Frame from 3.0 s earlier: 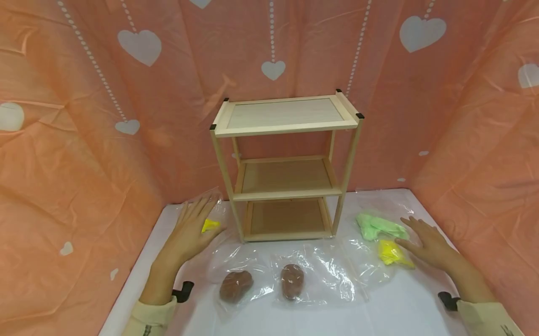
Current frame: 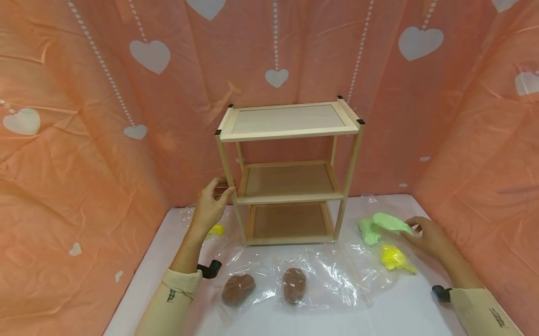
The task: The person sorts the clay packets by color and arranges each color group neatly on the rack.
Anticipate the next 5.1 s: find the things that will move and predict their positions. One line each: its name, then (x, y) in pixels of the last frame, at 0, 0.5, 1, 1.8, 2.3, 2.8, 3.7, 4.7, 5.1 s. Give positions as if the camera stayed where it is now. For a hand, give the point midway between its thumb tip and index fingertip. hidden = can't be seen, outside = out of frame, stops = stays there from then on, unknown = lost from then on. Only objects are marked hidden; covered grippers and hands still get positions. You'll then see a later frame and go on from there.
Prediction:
elongated green clay packet: (391, 222) (393, 212) (395, 199) (399, 169) (403, 139) (397, 107) (354, 78) (278, 92) (263, 104)
right hand: (400, 231) (402, 222) (406, 210) (409, 183) (416, 154) (411, 121) (370, 89) (293, 102) (276, 109)

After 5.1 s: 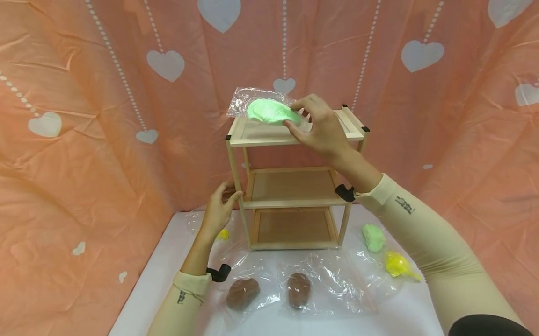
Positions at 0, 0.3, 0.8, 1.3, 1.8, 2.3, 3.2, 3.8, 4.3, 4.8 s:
elongated green clay packet: (271, 111) (267, 119) (267, 128) stops
right hand: (285, 117) (278, 123) (274, 126) (280, 121) (298, 121) (323, 140) (369, 188) (380, 218) (380, 239) (376, 246)

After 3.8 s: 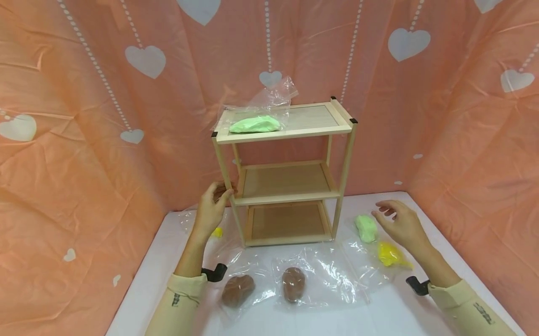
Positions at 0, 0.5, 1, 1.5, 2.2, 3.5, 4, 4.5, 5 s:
rounded green clay packet: (365, 228) (365, 228) (365, 226) (362, 221) (358, 219) (358, 221) (360, 221) (363, 214) (367, 200)
right hand: (372, 210) (372, 230) (369, 237) (365, 236) (361, 233) (365, 229) (366, 223) (371, 217) (378, 206)

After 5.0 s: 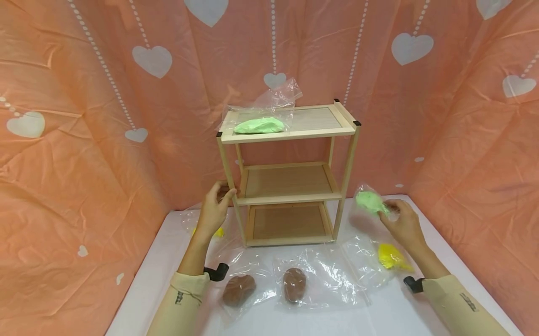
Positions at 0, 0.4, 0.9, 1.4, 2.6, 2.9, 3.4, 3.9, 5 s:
rounded green clay packet: (370, 202) (376, 192) (385, 175) (390, 154) (360, 95) (340, 93) (319, 95) (305, 103) (302, 117)
right hand: (379, 208) (386, 200) (398, 187) (405, 166) (378, 105) (358, 102) (337, 101) (321, 106) (315, 115)

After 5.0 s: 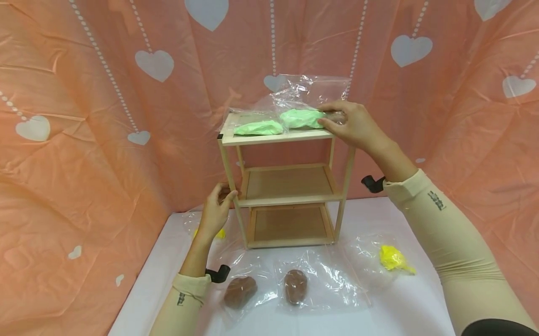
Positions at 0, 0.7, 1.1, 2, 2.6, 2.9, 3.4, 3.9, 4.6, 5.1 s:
yellow clay packet: (392, 258) (392, 258) (392, 258) (392, 258) (392, 258) (392, 258) (392, 258) (396, 257) (404, 250) (397, 252)
right hand: (315, 117) (327, 112) (347, 118) (383, 173) (382, 220) (384, 238) (389, 257) (395, 253) (407, 247) (400, 249)

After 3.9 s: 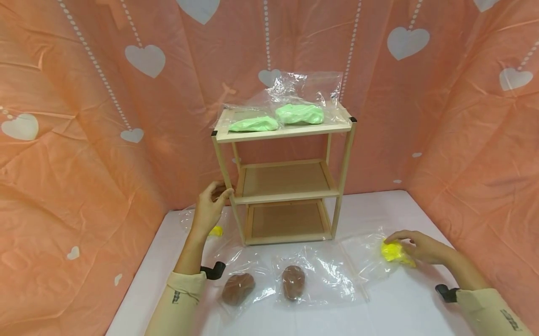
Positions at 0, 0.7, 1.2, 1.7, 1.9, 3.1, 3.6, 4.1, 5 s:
yellow clay packet: (392, 251) (401, 245) (393, 246) (388, 246) (387, 243) (374, 237) (357, 247) (336, 248) (296, 216)
right hand: (391, 247) (403, 241) (397, 243) (391, 248) (389, 245) (382, 248) (364, 261) (347, 265) (305, 220)

